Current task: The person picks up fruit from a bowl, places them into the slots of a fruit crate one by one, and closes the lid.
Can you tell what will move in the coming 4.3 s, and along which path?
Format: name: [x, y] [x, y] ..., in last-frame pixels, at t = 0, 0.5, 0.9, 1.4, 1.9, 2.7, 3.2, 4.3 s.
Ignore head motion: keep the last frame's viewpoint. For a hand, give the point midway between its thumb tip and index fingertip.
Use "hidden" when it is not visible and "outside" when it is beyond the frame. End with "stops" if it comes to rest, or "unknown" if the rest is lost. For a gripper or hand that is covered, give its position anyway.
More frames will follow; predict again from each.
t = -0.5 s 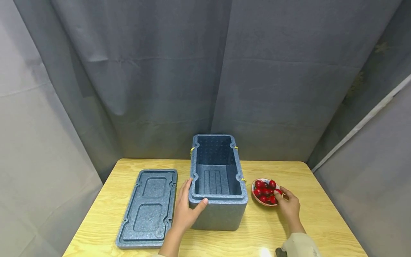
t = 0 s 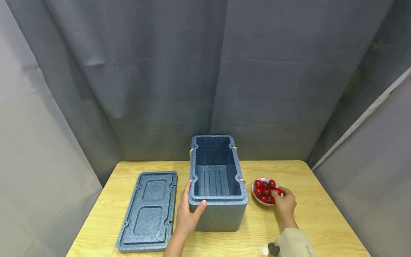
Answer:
red cherry: [277, 191] [278, 192] [280, 190] [279, 188] [273, 181] [265, 168] [259, 157] [227, 149]
right hand: [281, 188] [283, 188] [284, 187] [283, 184] [279, 177] [270, 165] [264, 154] [233, 147]

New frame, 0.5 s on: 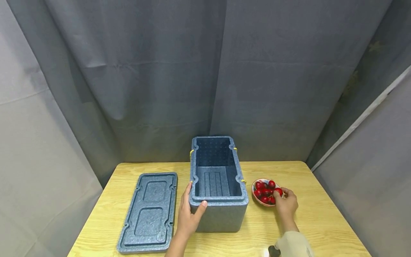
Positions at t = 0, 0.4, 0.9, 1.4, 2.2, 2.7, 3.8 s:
red cherry: [278, 192] [280, 191] [279, 188] [274, 181] [265, 168] [260, 158] [227, 150]
right hand: [283, 188] [284, 187] [283, 184] [279, 177] [270, 165] [264, 155] [233, 148]

